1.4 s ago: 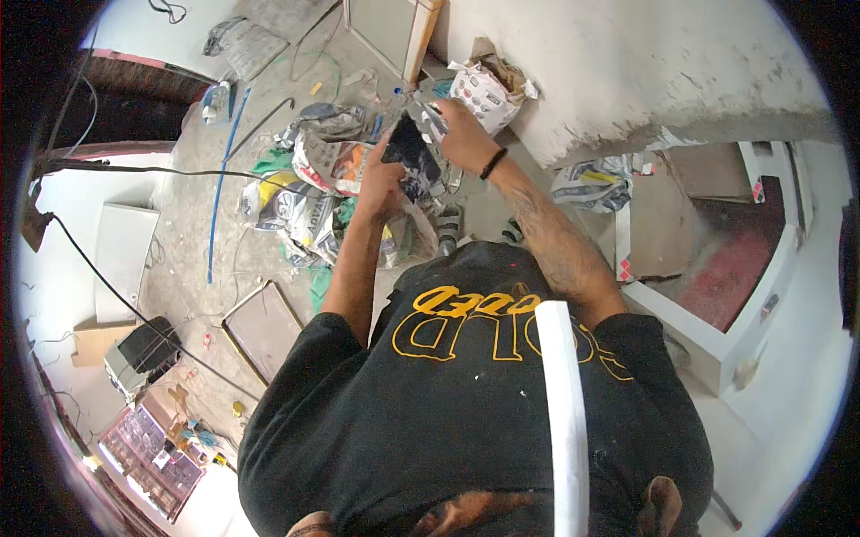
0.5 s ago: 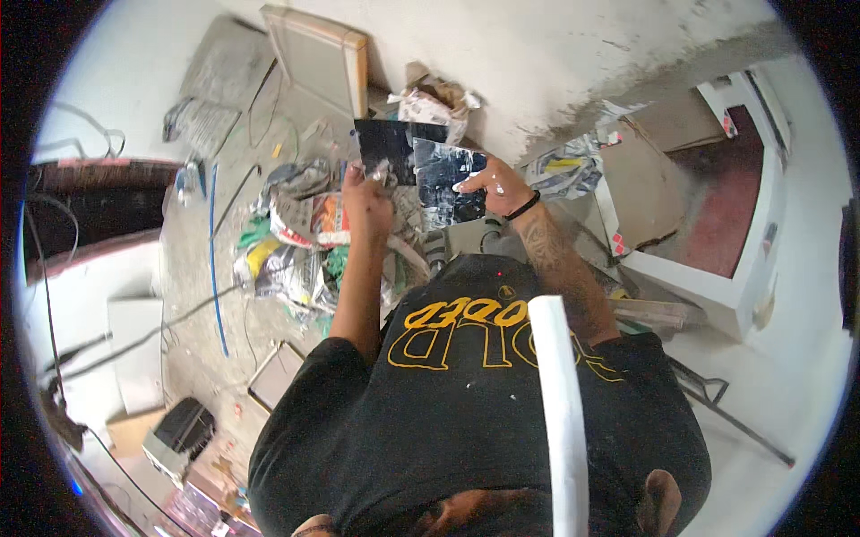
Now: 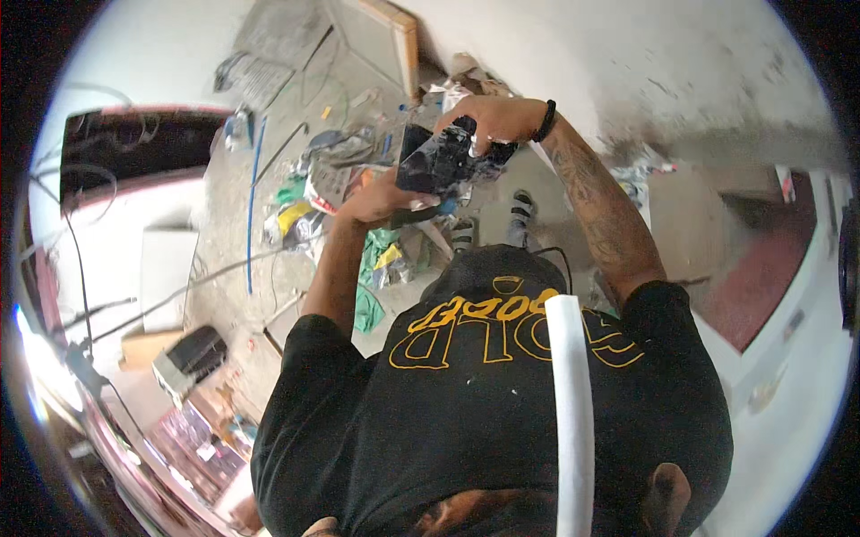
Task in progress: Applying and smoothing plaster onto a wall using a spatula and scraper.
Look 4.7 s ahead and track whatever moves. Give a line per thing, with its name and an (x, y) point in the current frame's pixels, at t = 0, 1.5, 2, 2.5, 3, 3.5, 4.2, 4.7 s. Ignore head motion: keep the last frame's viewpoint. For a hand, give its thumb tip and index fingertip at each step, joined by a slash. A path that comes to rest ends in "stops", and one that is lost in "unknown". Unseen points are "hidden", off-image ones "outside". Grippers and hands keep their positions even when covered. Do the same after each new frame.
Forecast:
dark blue steel scraper blade: (414, 161) (362, 200) (362, 204) (418, 131) (342, 218) (347, 177) (379, 157) (366, 207)
dark blue steel scraper blade: (468, 154) (377, 155) (344, 167) (349, 158) (344, 178) (331, 212) (329, 241) (338, 226)
left hand: (427, 203)/(435, 176) (372, 230)/(359, 198) (345, 195)/(348, 183) (349, 188)/(350, 182) (358, 200)/(357, 193) (336, 236)/(324, 213) (320, 257)/(319, 247) (341, 240)/(331, 219)
right hand: (483, 153)/(445, 133) (388, 161)/(376, 143) (390, 190)/(365, 185) (435, 155)/(432, 133) (375, 223)/(348, 204) (356, 181)/(348, 164) (387, 166)/(374, 149) (387, 216)/(358, 191)

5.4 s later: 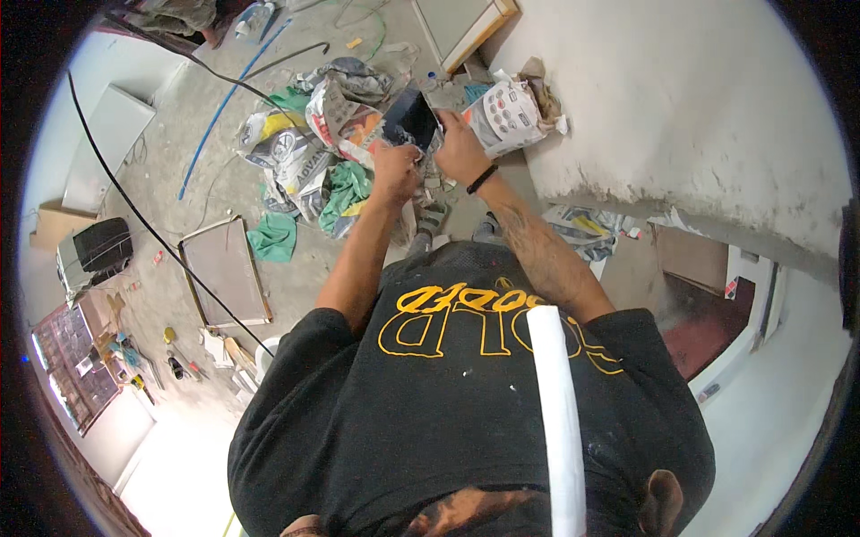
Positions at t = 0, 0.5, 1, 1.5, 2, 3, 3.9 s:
dark blue steel scraper blade: (435, 124) (483, 121) (481, 116) (433, 103) (510, 106) (463, 127) (430, 119)
dark blue steel scraper blade: (408, 121) (395, 107) (409, 117) (414, 118) (429, 112) (420, 124) (413, 128)
left hand: (409, 149)/(413, 140) (391, 137)/(391, 109) (408, 143)/(410, 143) (418, 148)/(424, 149) (414, 126)/(411, 118) (419, 140)/(418, 105) (412, 151)/(413, 117)
right hand: (431, 155)/(425, 126) (483, 129)/(479, 132) (475, 134)/(469, 110) (451, 144)/(439, 109) (508, 125)/(505, 99) (475, 147)/(464, 109) (437, 132)/(441, 104)

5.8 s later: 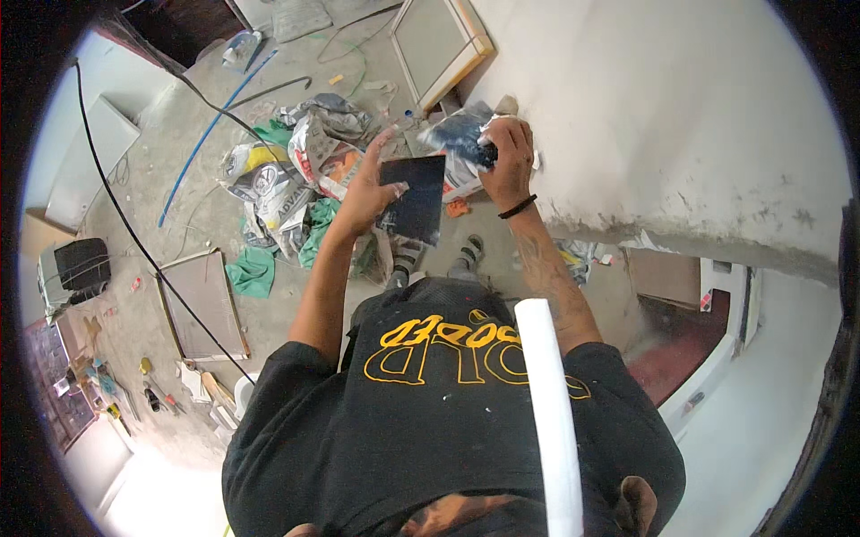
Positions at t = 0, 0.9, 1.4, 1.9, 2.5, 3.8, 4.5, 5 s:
dark blue steel scraper blade: (460, 134) (411, 158) (447, 186) (436, 155) (436, 177) (400, 155) (400, 199) (534, 288)
dark blue steel scraper blade: (411, 197) (517, 140) (458, 130) (463, 107) (438, 113) (454, 150) hidden hidden
left hand: (405, 188)/(408, 145) (393, 147)/(386, 140) (440, 189)/(445, 158) (441, 179)/(444, 154) (433, 187)/(435, 160) (396, 156)/(382, 133) (400, 211)/(421, 194) (530, 287)/(531, 282)
right hand: (480, 146)/(485, 134) (512, 160)/(526, 135) (457, 156)/(493, 116) (459, 126)/(497, 98) (434, 139)/(468, 96) (455, 175)/(460, 165) (509, 307)/(512, 303) (467, 399)/(470, 397)

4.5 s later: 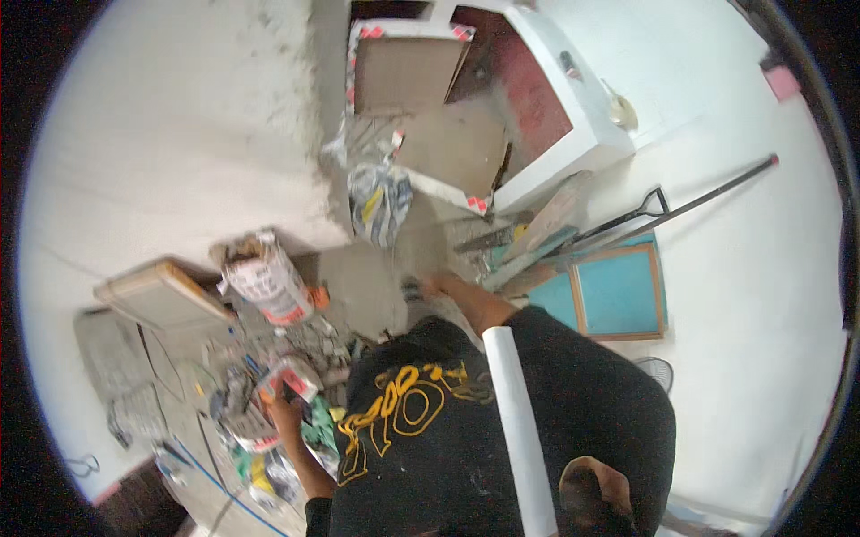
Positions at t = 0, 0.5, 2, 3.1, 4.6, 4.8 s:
dark blue steel scraper blade: (285, 393) (383, 267) (489, 45) outside outside outside
dark blue steel scraper blade: hidden hidden (494, 50) outside outside outside
left hand: (296, 394)/(282, 374) (381, 273)/(377, 270) (491, 46)/(491, 47) outside outside outside
right hand: (405, 287)/(403, 281) (505, 327)/(506, 320) (502, 58)/(494, 44) outside outside outside

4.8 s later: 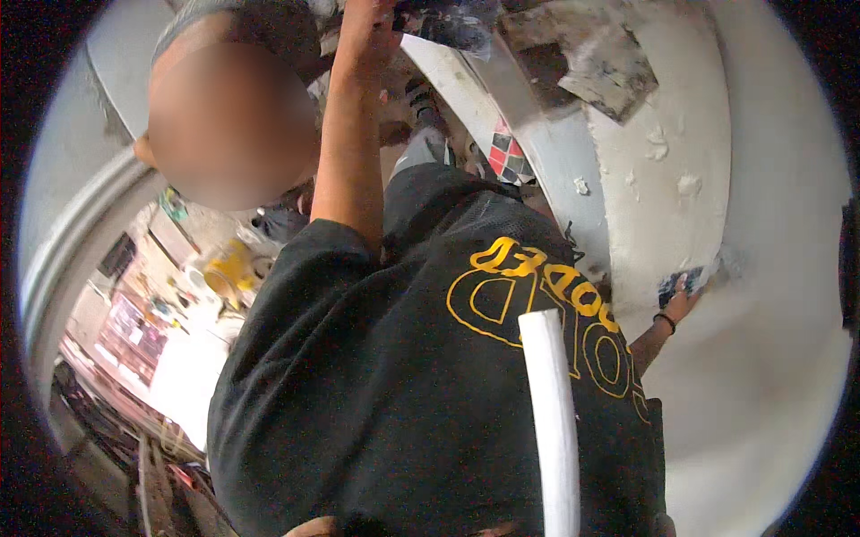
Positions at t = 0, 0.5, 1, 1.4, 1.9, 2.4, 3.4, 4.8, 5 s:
dark blue steel scraper blade: (447, 21) (409, 35) (508, 54) (478, 41) (520, 51) (514, 68) outside (359, 85) outside
dark blue steel scraper blade: (680, 286) (684, 290) (669, 287) (676, 285) (683, 279) (700, 291) (705, 256) (720, 278) (720, 270)
plaster-covered white mixing board: (658, 154) (658, 154) (658, 154) (658, 154) (669, 186) (642, 151) (656, 119) (663, 135) (646, 126)
left hand: outside outside (495, 36)/outside (492, 9)/outside (555, 40)/(552, 39) (529, 38)/(515, 27) outside (378, 43)/(392, 38) outside
right hand: (685, 280)/(698, 281) (696, 283)/(697, 279) (671, 282)/(685, 298) (680, 281)/(693, 294) (687, 277)/(704, 288) (703, 283)/(715, 293) (707, 266)/(722, 279) (720, 286)/(733, 289) (707, 260)/(728, 275)

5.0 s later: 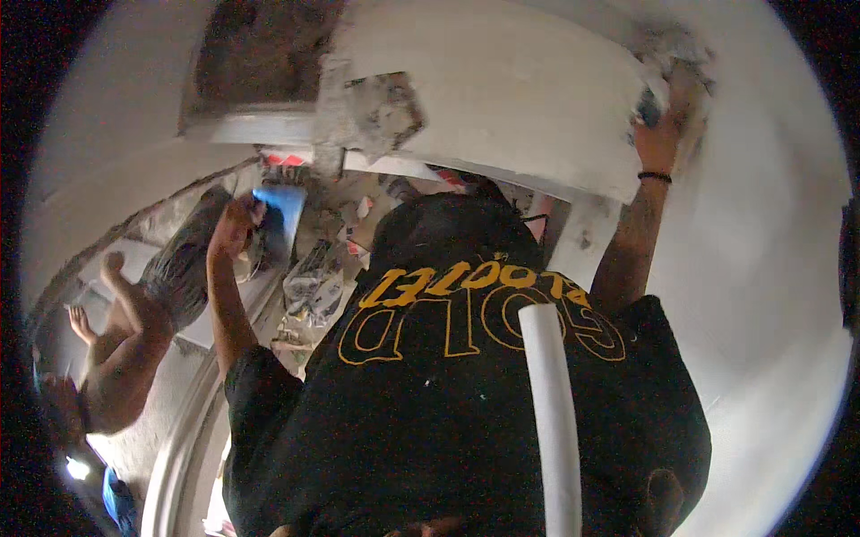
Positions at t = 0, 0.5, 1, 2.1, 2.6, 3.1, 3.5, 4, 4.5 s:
dark blue steel scraper blade: (275, 222) (335, 102) (304, 74) (321, 61) (320, 189) (359, 177) (309, 203) (359, 176) (371, 179)
dark blue steel scraper blade: (649, 107) (637, 127) (644, 134) (638, 145) (591, 110) (600, 106) (609, 120) (515, 173) (537, 188)
plaster-covered white mixing board: (490, 94) (501, 98) (499, 78) (500, 81) (460, 129) (459, 131) (471, 113) (465, 142) (465, 142)
left hand: (257, 211)/(260, 198) (312, 102)/(318, 87) (298, 74)/(296, 55) (303, 62)/(303, 48) (301, 191)/(301, 181) (337, 173)/(338, 169) (294, 221)/(297, 215) (349, 184)/(339, 164) (414, 110)/(402, 82)
right hand: (630, 115)/(662, 102) (632, 165)/(629, 154) (635, 155)/(637, 159) (625, 173)/(628, 175) (597, 141)/(608, 136) (593, 128)/(623, 127) (610, 129)/(625, 117) (532, 193)/(529, 168) (551, 201)/(534, 179)

